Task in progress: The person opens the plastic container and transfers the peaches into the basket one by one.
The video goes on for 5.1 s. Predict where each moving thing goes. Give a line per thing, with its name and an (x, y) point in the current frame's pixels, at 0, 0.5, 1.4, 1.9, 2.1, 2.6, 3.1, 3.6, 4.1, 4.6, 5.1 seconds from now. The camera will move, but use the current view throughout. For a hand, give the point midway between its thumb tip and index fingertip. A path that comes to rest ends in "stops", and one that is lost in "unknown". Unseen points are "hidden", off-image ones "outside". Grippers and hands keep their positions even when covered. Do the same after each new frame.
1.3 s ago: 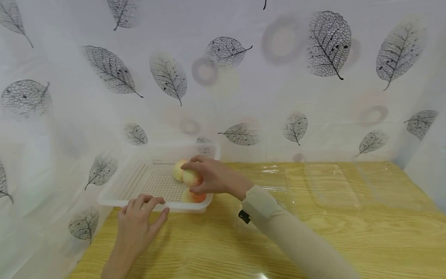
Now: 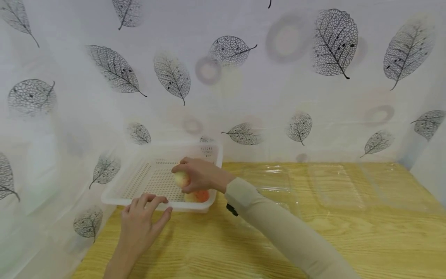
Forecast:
right hand: (177, 182) (172, 183) (174, 181) (173, 182) (172, 182) (173, 184) (173, 186) (174, 188) (177, 188) (182, 182) (197, 182)

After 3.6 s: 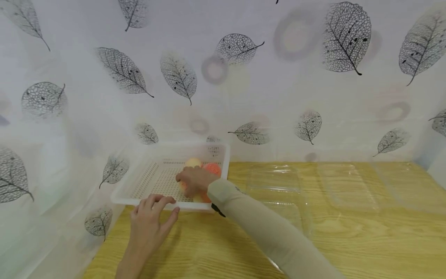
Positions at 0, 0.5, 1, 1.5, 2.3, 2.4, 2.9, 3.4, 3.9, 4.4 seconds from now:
right hand: (181, 188) (184, 188) (189, 182) (204, 182) (250, 214) (257, 220) (278, 239) (285, 233) (285, 232) unknown

